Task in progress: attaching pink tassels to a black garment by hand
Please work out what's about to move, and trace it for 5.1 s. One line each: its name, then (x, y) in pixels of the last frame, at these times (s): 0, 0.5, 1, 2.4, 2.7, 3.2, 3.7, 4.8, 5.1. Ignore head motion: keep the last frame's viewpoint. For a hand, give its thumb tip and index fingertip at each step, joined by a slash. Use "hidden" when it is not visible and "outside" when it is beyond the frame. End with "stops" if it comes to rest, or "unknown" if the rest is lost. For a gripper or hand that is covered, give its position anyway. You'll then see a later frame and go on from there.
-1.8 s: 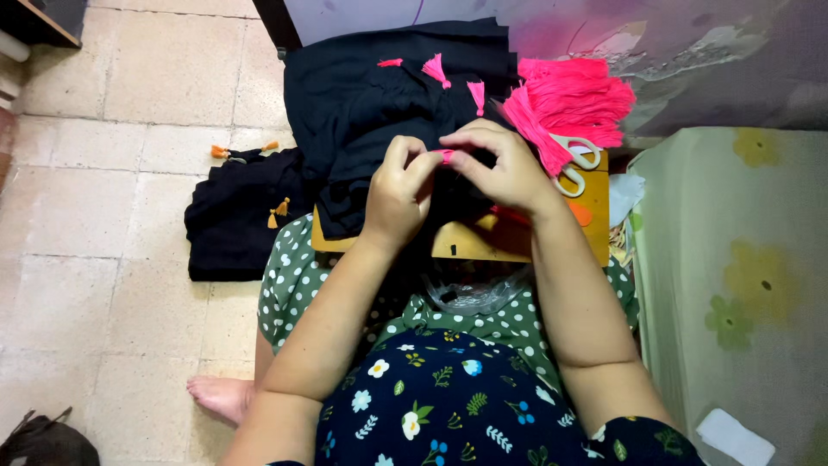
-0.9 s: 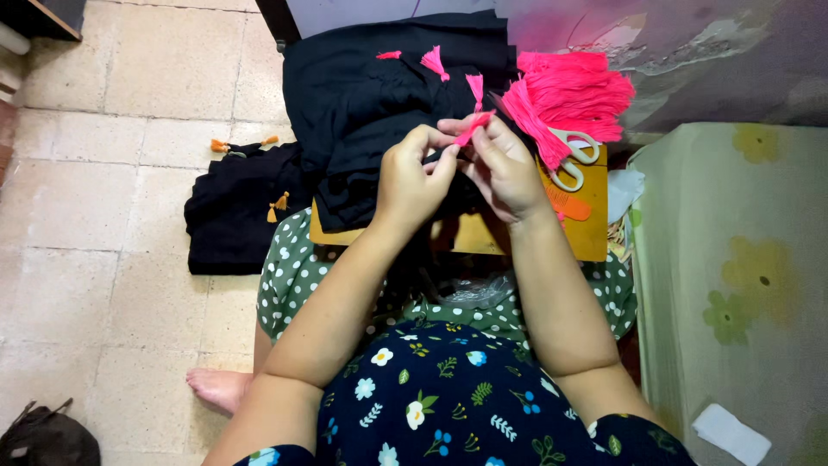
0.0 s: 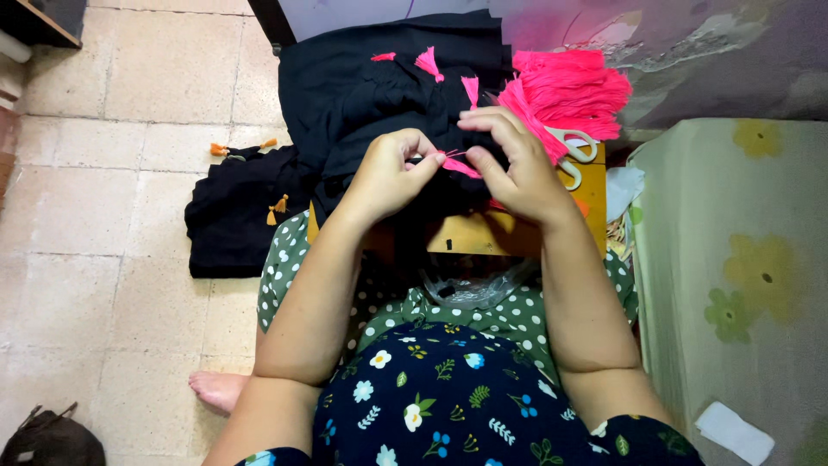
pink tassel: (458, 166) (459, 162) (452, 159) (455, 153) (459, 148) (448, 152) (446, 155) (431, 149) (427, 147)
left hand: (436, 159)/(439, 160) (442, 172)/(450, 159) (443, 162)/(445, 154) (445, 165)/(450, 142) (443, 157)/(444, 146) (438, 163)/(441, 149) (437, 157)/(436, 152) (452, 139)/(455, 129) (421, 120)/(441, 121)
right hand: (472, 148)/(460, 125) (471, 152)/(454, 150) (453, 163)/(453, 157) (455, 154)/(454, 148) (443, 173)/(451, 131) (450, 155)/(441, 145) (446, 154)/(440, 142) (458, 144)/(451, 149) (444, 173)/(441, 170)

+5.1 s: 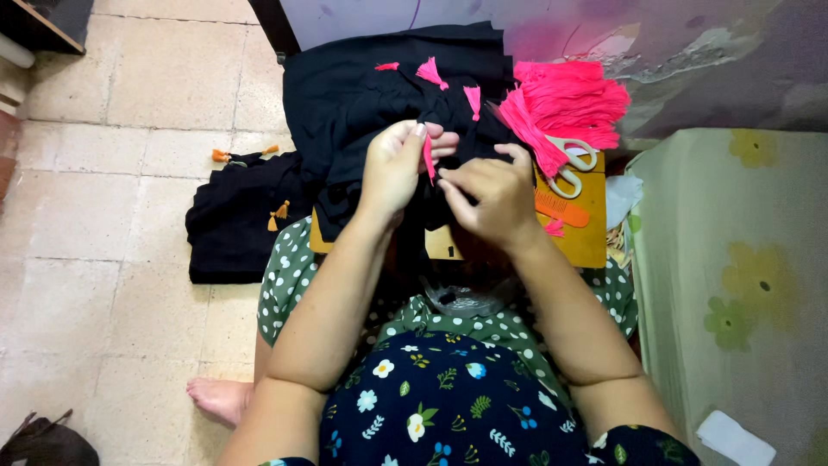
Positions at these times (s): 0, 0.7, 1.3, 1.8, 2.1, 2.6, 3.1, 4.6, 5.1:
pink tassel: (428, 153) (435, 169) (446, 164) (445, 160) (439, 169) (453, 161) (459, 168) (442, 143) (460, 165)
left hand: (422, 127)/(442, 127) (435, 149)/(454, 160) (441, 164)/(449, 181) (438, 157)/(447, 172) (439, 159)/(449, 172) (449, 159)/(450, 177) (454, 159)/(459, 175) (437, 145)/(445, 155) (453, 167)/(453, 180)
right hand: (445, 178)/(442, 176) (459, 143)/(447, 139) (448, 162)/(440, 154) (455, 159)/(445, 146) (457, 163)/(446, 163) (458, 163)/(450, 153) (457, 166)/(456, 162) (483, 160)/(485, 155) (467, 138)/(462, 144)

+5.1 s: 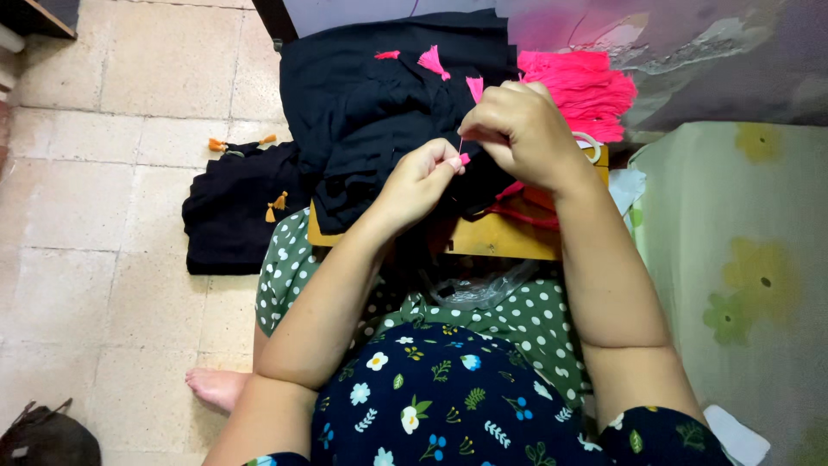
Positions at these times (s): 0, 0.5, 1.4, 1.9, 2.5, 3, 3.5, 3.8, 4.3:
pink tassel: (463, 159) (458, 141) (434, 142) (468, 159) (439, 138) (435, 137) (462, 152) (475, 156) (440, 138)
left hand: (456, 161)/(457, 174) (449, 142)/(449, 152) (436, 140)/(440, 145) (450, 161)/(452, 168) (441, 134)/(450, 141) (440, 135)/(445, 139) (455, 150)/(453, 156) (461, 160)/(468, 172) (437, 134)/(443, 140)
right hand: (472, 131)/(466, 137) (451, 173)/(448, 169) (457, 154)/(455, 151) (463, 146)/(459, 149) (446, 151)/(461, 138) (440, 154)/(448, 138) (475, 139)/(466, 137) (462, 166)/(458, 161) (445, 151)/(458, 138)

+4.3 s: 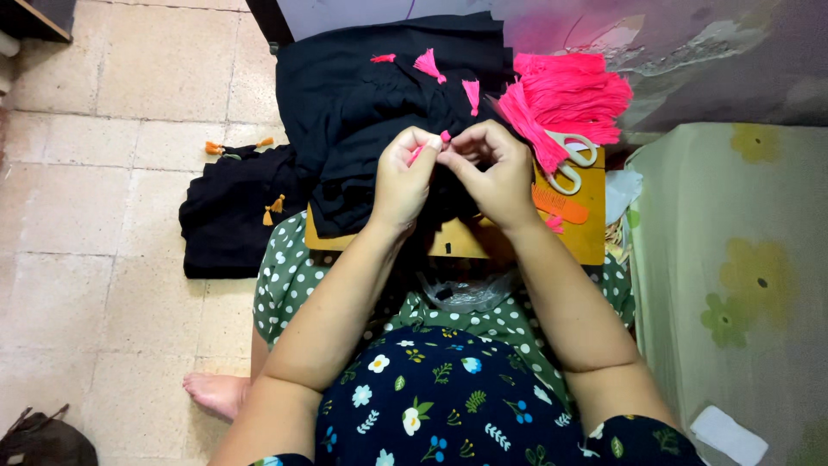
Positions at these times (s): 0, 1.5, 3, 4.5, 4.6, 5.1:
pink tassel: (437, 141) (452, 138) (441, 146) (419, 142) (417, 141) (428, 132)
left hand: (434, 137)/(440, 143) (447, 144)/(446, 141) (430, 135)/(432, 143) (448, 131)/(453, 130) stops
right hand: (442, 154)/(455, 141) (461, 129)/(459, 129) (467, 133)/(459, 140) (456, 143)/(448, 142) (458, 136)/(455, 136) (457, 126)/(453, 119)

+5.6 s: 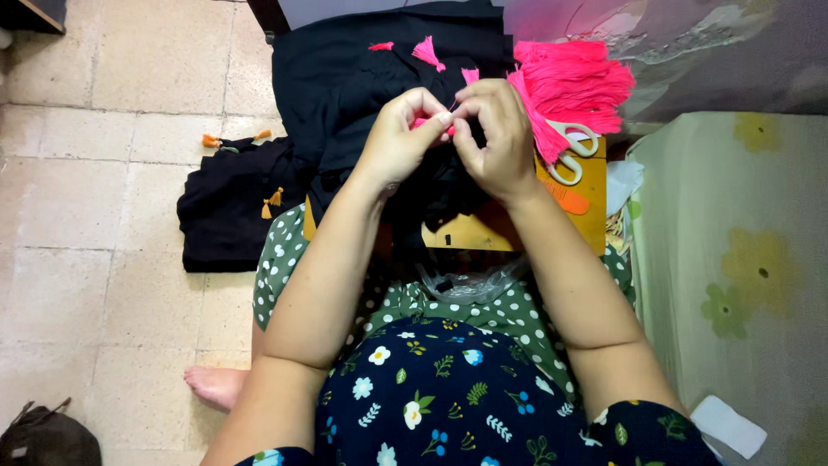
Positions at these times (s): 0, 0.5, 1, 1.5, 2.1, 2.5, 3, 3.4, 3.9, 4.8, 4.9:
pink tassel: (433, 126) (447, 142) (439, 142) (442, 146) (447, 134) (449, 139) (454, 122) (454, 127) (448, 143) (447, 118) (444, 120)
left hand: (451, 116)/(444, 122) (449, 128)/(446, 131) (441, 129)/(444, 131) (441, 133)/(445, 141) (435, 130)/(433, 137) (432, 133)/(436, 147) (451, 121)/(454, 121) (442, 127)/(444, 129) (444, 132)/(447, 137) (432, 127)/(436, 132) (429, 122)/(434, 128)
right hand: (458, 117)/(462, 119) (453, 125)/(454, 128) (449, 135)/(444, 131) (450, 129)/(453, 135) (465, 124)/(462, 127) (469, 125)/(468, 134) (468, 124)/(464, 132) (469, 113)/(465, 102) (451, 132)/(453, 135) (462, 128)/(466, 133) (459, 131)/(464, 136)

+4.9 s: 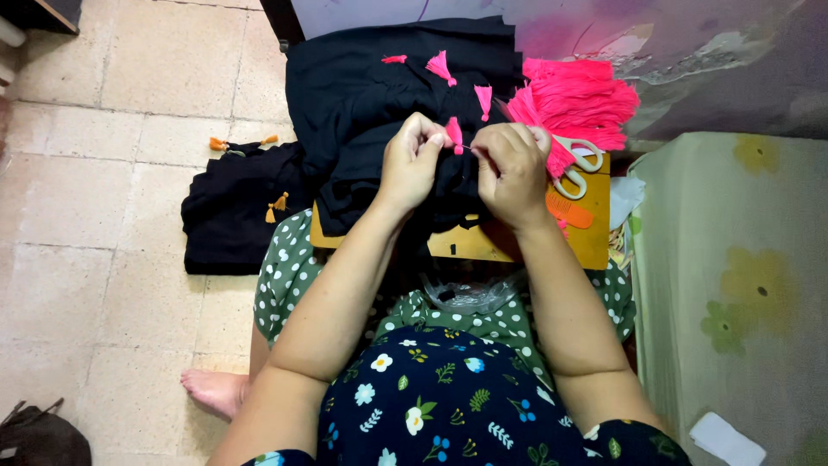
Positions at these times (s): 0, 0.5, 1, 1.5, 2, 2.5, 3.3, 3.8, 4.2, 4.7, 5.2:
pink tassel: (454, 133) (467, 133) (426, 93) (436, 112) (452, 133) (491, 192) (471, 133) (467, 141) (435, 183) (448, 178) hidden
left hand: (439, 134)/(443, 141) (470, 168)/(453, 138) (409, 114)/(395, 111) (407, 130)/(405, 120) (422, 138)/(420, 128) (464, 177)/(480, 178) (444, 126)/(453, 135) (441, 156)/(456, 143) (440, 149)/(455, 134) (433, 137)/(429, 134) (464, 143)/(463, 146)
right hand: (469, 145)/(473, 150) (493, 130)/(484, 119) (475, 231)/(473, 216) (508, 135)/(509, 136) (474, 97)/(475, 99) (473, 106)/(470, 98) (486, 155)/(472, 171) (454, 212)/(459, 201) (448, 217)/(451, 206) (480, 160)/(465, 175) (466, 163)/(462, 158)

